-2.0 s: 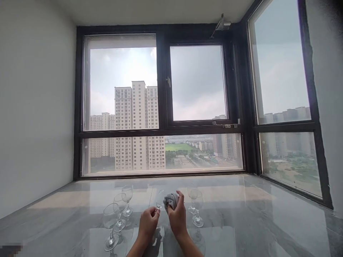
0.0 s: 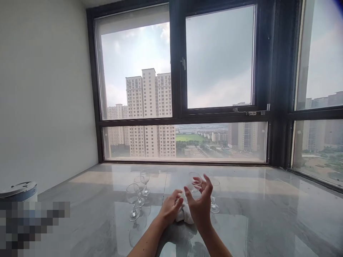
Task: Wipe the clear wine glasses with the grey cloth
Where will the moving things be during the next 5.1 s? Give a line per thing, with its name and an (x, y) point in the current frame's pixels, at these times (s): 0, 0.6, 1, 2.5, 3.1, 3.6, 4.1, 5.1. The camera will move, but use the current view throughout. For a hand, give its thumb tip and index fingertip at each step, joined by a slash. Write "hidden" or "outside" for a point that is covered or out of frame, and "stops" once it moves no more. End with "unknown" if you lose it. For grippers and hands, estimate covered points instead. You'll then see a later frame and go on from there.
grey cloth: hidden (182, 217) (182, 218) (177, 207) (176, 207) (177, 207) (179, 206) (182, 193)
clear wine glass: (196, 190) (218, 199) (222, 205) (219, 205) stops
clear wine glass: (133, 198) (133, 198) (133, 198) (133, 194) (140, 194) (155, 194) (168, 190) (175, 192)
right hand: (187, 187)/(203, 176) (212, 193)/(232, 191) (213, 195)/(236, 192) (180, 207)/(180, 199) (180, 207)/(180, 199) (181, 207)/(180, 199) (187, 204)/(188, 189) (183, 194)/(187, 184)

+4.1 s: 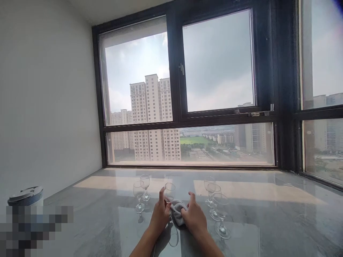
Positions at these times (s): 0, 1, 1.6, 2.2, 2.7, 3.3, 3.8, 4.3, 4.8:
grey cloth: (178, 212) (175, 199) (180, 199) (179, 199) (184, 196) (174, 219) (174, 222) (172, 240) (172, 240)
clear wine glass: (169, 195) (176, 197) (175, 198) (176, 195) (173, 193) (169, 190) (182, 197) (186, 196) (189, 195)
left hand: (168, 202)/(166, 187) (168, 204)/(169, 193) (168, 194)/(172, 207) (171, 200)/(173, 209) unknown
right hand: (188, 210)/(189, 194) (183, 200)/(188, 189) (188, 198)/(192, 189) (181, 199)/(188, 183) (190, 196)/(195, 185) (176, 201)/(183, 190) (178, 198)/(188, 186) (182, 193)/(195, 181) (183, 195)/(195, 182)

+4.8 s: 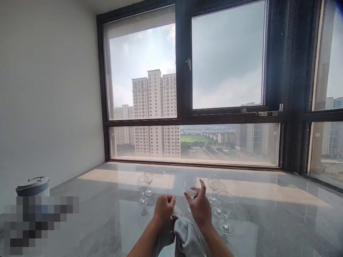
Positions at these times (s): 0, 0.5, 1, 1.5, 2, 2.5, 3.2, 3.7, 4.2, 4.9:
grey cloth: (187, 236) (187, 236) (187, 236) (187, 236) (187, 236) (187, 236) (181, 231) (184, 216) (184, 202) (185, 198)
clear wine glass: (193, 191) (193, 191) (193, 190) (193, 189) (197, 185) stops
clear wine glass: (143, 188) (143, 188) (143, 188) (143, 188) (143, 188) (143, 188) (143, 187) (167, 188) (174, 192) (179, 197)
left hand: (176, 197)/(169, 207) (176, 198)/(170, 207) (177, 199)/(171, 207) (177, 199)/(171, 207) (177, 199)/(171, 208) (162, 188)/(163, 196) (150, 189)/(137, 186) (166, 194)/(164, 187) (169, 199)/(170, 190) (171, 206)/(176, 194)
right hand: (188, 191)/(199, 179) (195, 197)/(201, 186) (194, 203)/(193, 201) (185, 210)/(186, 208) (187, 204)/(190, 197) (188, 200)/(190, 195) (175, 234)/(175, 212) (183, 214)/(180, 194) (189, 209)/(187, 190) (188, 204)/(187, 185)

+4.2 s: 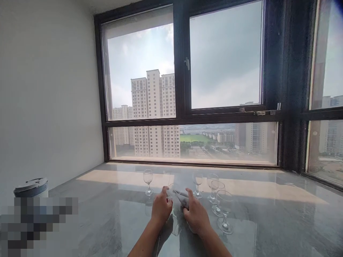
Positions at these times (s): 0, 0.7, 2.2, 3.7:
grey cloth: (183, 202) (184, 198) (181, 201) (177, 223)
clear wine glass: (173, 192) (178, 197) (161, 188) (178, 190)
left hand: (169, 199)/(169, 190) (171, 206)/(175, 194) (156, 182)/(164, 186) (174, 190)/(179, 192)
right hand: (188, 209)/(186, 190) (187, 203)/(186, 184) (186, 207)/(185, 187) (179, 198)/(186, 182)

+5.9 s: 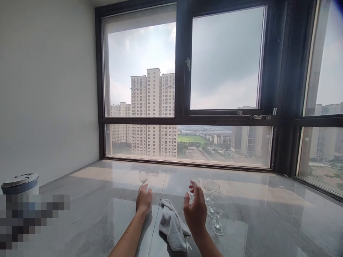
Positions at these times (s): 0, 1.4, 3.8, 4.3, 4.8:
grey cloth: (173, 226) (173, 226) (173, 199) (177, 201) (173, 187)
clear wine glass: hidden (150, 183) (170, 198) hidden hidden
right hand: (188, 193)/(189, 183) (167, 228)/(164, 224) (176, 205)/(176, 184) (182, 197)/(181, 185) (186, 194)/(187, 184)

